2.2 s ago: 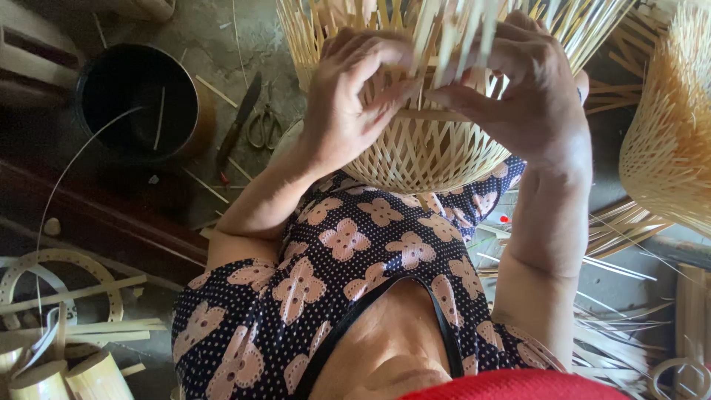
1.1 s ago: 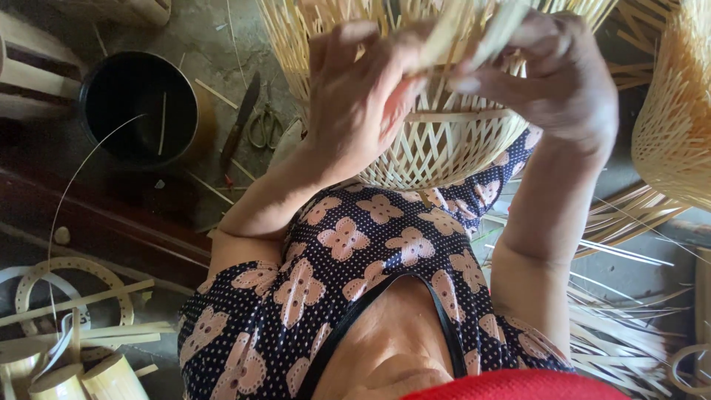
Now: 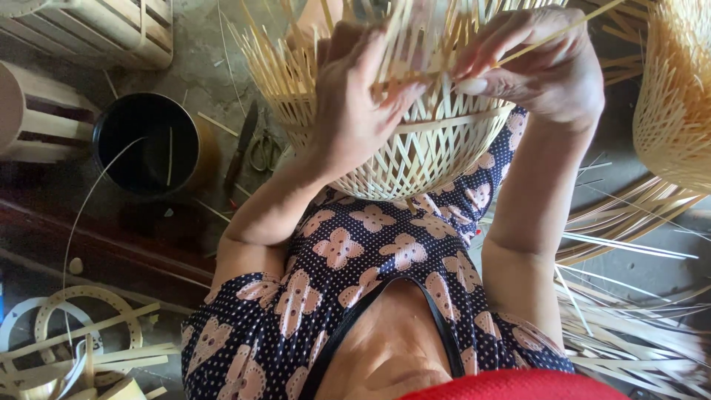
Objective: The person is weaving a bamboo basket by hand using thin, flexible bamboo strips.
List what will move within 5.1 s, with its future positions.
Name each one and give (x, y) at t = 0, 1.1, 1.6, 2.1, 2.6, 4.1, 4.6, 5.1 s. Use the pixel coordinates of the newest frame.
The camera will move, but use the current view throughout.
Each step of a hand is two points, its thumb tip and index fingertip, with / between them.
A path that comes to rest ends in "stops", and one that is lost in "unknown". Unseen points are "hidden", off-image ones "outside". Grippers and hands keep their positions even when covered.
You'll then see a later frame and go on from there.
open-weave bamboo basket: (394, 100) (401, 97) (404, 96) (413, 95) (414, 82) (387, 94) stops
left hand: (420, 79)/(398, 26) (438, 67)/(435, 55) (425, 66)/(423, 41) (432, 75)/(447, 18) (415, 72)/(391, 5) (364, 70)/(325, 10) (370, 68)/(358, 37) (379, 70)/(374, 63)
right hand: (470, 85)/(482, 70) (455, 50)/(462, 18) (460, 77)/(470, 69) (498, 76)/(504, 59) (535, 37)/(559, 6) (401, 92)/(412, 51) (391, 94)/(392, 77) (397, 83)/(406, 77)

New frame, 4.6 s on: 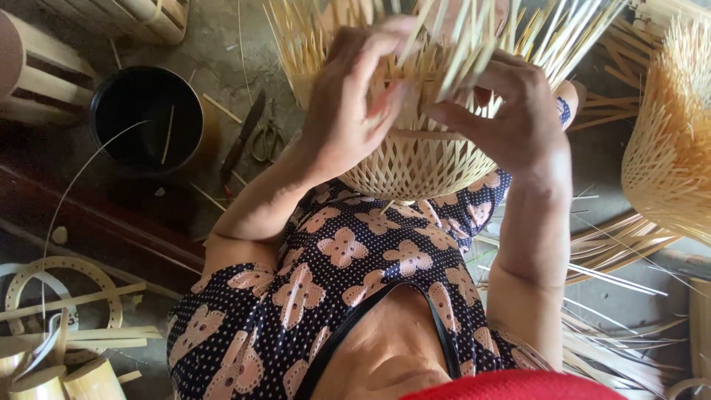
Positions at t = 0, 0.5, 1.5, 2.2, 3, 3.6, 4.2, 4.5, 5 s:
open-weave bamboo basket: (422, 102) (423, 103) (422, 98) (424, 103) (423, 100) (428, 102) (428, 99) (444, 89) (411, 82)
left hand: (408, 74)/(407, 43) (415, 78)/(414, 70) (428, 79)/(436, 61) (442, 75)/(441, 70) (456, 83)/(460, 71) (470, 90)/(457, 81) (468, 92)/(491, 66) (413, 66)/outside (248, 60)/(231, 40)
right hand: (429, 103)/(433, 86) (432, 93)/(441, 88) (464, 99)/(469, 83) (460, 102)/(490, 88) (469, 95)/(487, 72) (471, 106)/(489, 99) (482, 88)/(497, 61) (617, 78)/(653, 41) (569, 83)/(581, 52)

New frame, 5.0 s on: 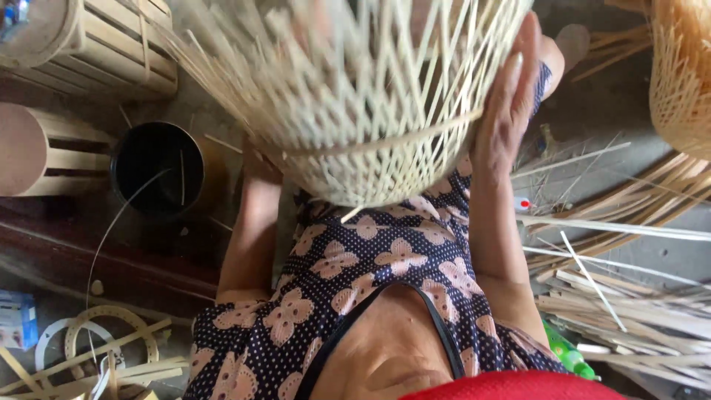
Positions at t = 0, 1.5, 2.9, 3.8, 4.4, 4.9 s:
open-weave bamboo basket: (367, 94) (365, 111) (357, 116) (330, 128) stops
left hand: (216, 106)/(200, 90) (306, 162)/(242, 86) (301, 170)/(232, 95) (252, 142)/(224, 122) (316, 105)/(256, 71) (340, 103)/(312, 75)
right hand: (518, 67)/(529, 29) (500, 101)/(573, 47) (426, 166)/(443, 144) (366, 121)/(362, 109) (327, 127)/(322, 95) (347, 139)/(340, 112)

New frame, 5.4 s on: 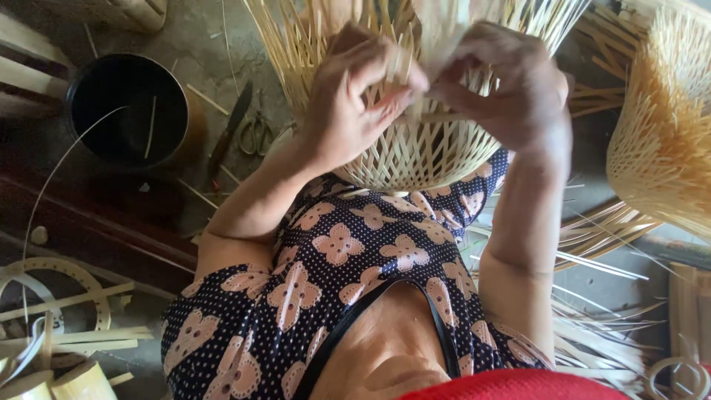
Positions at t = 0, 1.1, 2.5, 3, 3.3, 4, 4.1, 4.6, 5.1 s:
open-weave bamboo basket: (417, 89) (411, 86) (426, 88) (428, 88) (430, 92) (420, 89) (418, 87) (422, 85) (441, 89)
left hand: (421, 88)/(418, 69) (420, 73)/(417, 28) (434, 70)/(427, 51) (436, 77)/(434, 49) (447, 88)/(438, 30) (442, 69)/(453, 43) (440, 69)/(451, 45) (434, 67)/(444, 42) (441, 74)/(447, 36)
right hand: (434, 91)/(435, 75) (481, 109)/(483, 85) (476, 145)/(484, 120) (466, 73)/(475, 52) (486, 101)/(499, 65) (511, 93)/(525, 85) (496, 126)/(497, 111) (472, 149)/(491, 99) (488, 72)/(511, 13)

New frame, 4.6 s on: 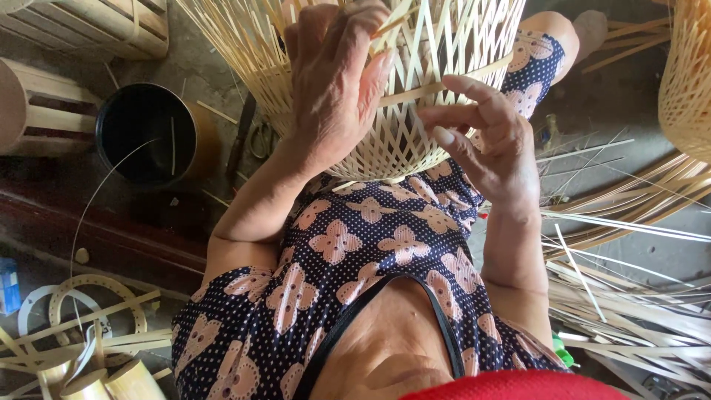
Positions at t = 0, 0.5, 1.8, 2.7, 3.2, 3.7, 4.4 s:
open-weave bamboo basket: (372, 76) (392, 76) (385, 71) (380, 64) (381, 68) (401, 71) (377, 115)
left hand: (383, 54)/(381, 28) (397, 59)/(383, 20) (355, 69)/(263, 8) (260, 57)/(274, 54) (236, 77)/(223, 60) (358, 87)/(316, 34) (353, 101)/(319, 69)
right hand: (440, 134)/(451, 78) (438, 50)/outside (561, 7)/outside (523, 54)/(546, 5) (509, 82)/(547, 42) (494, 97)/(515, 63) (497, 95)/(506, 81)

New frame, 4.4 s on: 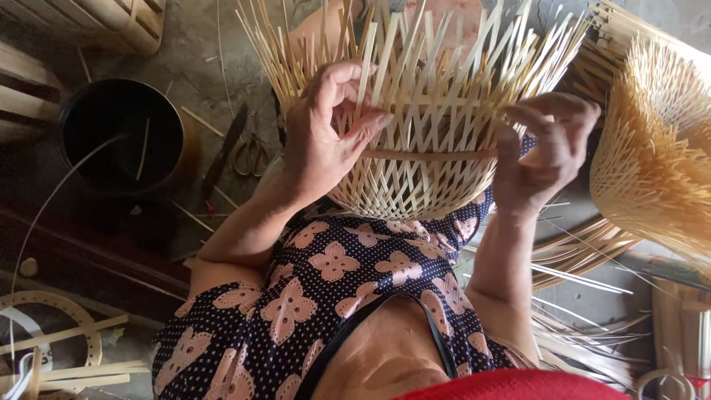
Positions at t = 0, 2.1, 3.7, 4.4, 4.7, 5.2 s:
open-weave bamboo basket: (409, 124) (409, 91) (441, 114) (359, 143) (366, 139) (369, 144)
thin flat bamboo strip: hidden hidden hidden (506, 137) (468, 123) (466, 125)
left hand: (388, 109)/(367, 75) (347, 98)/(312, 85) (392, 92)/(392, 88) (325, 102)/(287, 48) (305, 108)/(281, 58) (329, 122)/(299, 77)

